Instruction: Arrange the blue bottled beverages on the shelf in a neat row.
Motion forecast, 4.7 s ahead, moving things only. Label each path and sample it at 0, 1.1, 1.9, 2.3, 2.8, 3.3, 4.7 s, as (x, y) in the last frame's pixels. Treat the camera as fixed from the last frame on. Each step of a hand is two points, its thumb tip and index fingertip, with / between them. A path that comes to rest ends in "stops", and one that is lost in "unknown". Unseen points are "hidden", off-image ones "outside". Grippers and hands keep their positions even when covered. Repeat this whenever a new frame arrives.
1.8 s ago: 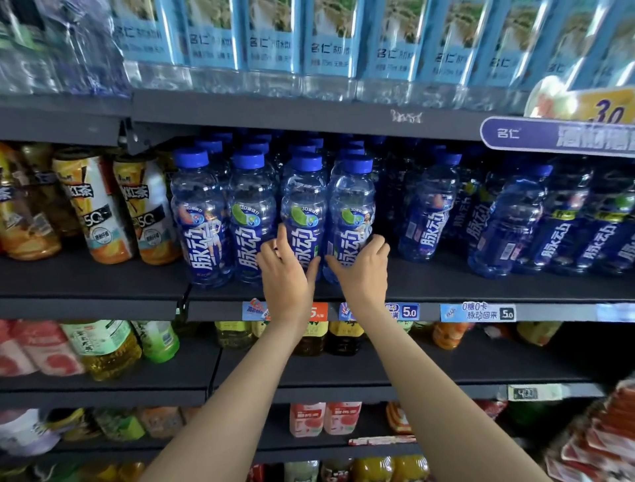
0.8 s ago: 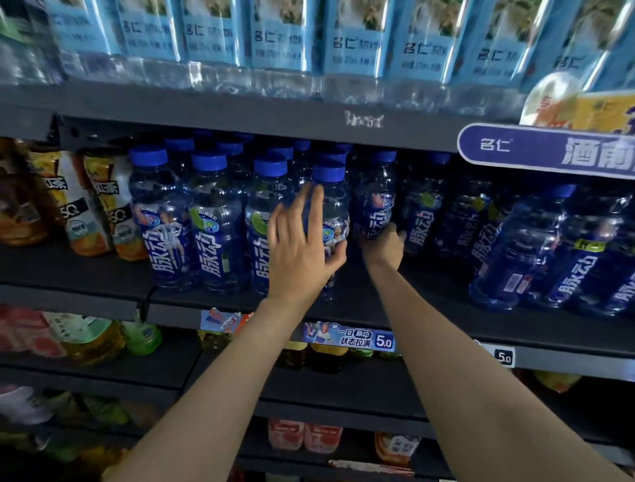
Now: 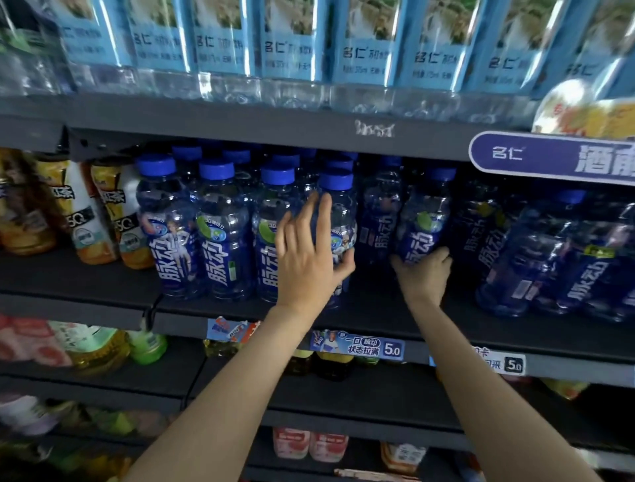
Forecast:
blue bottle with lime label: (424, 221) (400, 207) stops
blue bottle with peach label: (529, 253) (504, 252) (384, 241) stops
blue bottle with lemon label: (498, 236) (498, 236) (498, 236) (518, 228) (499, 221) (488, 225) (426, 216)
left hand: (345, 241)/(318, 196) (344, 247)/(317, 200) (346, 246)/(319, 200) (424, 237)/(387, 182) (415, 245)/(412, 199) (430, 290)/(435, 257) (394, 245)/(374, 204)
right hand: (391, 256)/(434, 253) (464, 276)/(522, 272) (351, 279)/(401, 260) (474, 242)/(531, 227) (491, 241)/(545, 204) (476, 246)/(525, 217) (436, 235)/(466, 229)

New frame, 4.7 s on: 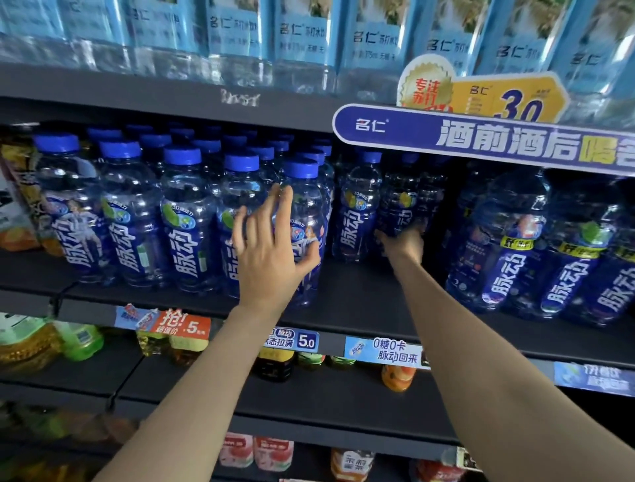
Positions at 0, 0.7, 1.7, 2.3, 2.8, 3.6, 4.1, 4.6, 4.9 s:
blue bottle with lemon label: (399, 207) (372, 226) (347, 208) stops
blue bottle with peach label: (430, 197) (430, 197) (424, 201) (414, 229) (371, 245) (358, 242) stops
left hand: (307, 233)/(281, 188) (310, 234)/(281, 189) (307, 230)/(279, 186) (309, 233)/(280, 188) (308, 241)/(279, 192) (292, 286)/(273, 279) (236, 275)/(206, 261) (258, 277)/(222, 255) (258, 276)/(216, 253)
right hand: (375, 231)/(407, 227) (354, 259)/(388, 266) (400, 226)/(430, 224) (380, 268)/(424, 265) (339, 281)/(387, 274) (330, 291)/(367, 270) (310, 264)/(359, 239) (282, 266)/(323, 246) (283, 268)/(319, 245)

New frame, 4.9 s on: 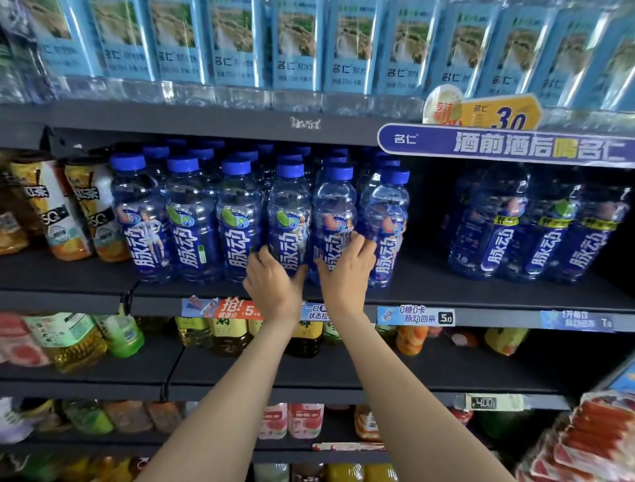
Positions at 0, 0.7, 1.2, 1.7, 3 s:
blue bottle with peach and athlete label: (142, 220) (142, 220) (142, 220) (141, 215) (154, 214)
left hand: (301, 264)/(262, 247) (336, 271)/(306, 248) (316, 272)/(300, 252) (183, 257)/(150, 236) (155, 254)/(124, 236)
right hand: (322, 255)/(350, 234) (359, 260)/(392, 237) (361, 252)/(405, 226) (225, 244)/(257, 220) (183, 250)/(210, 216)

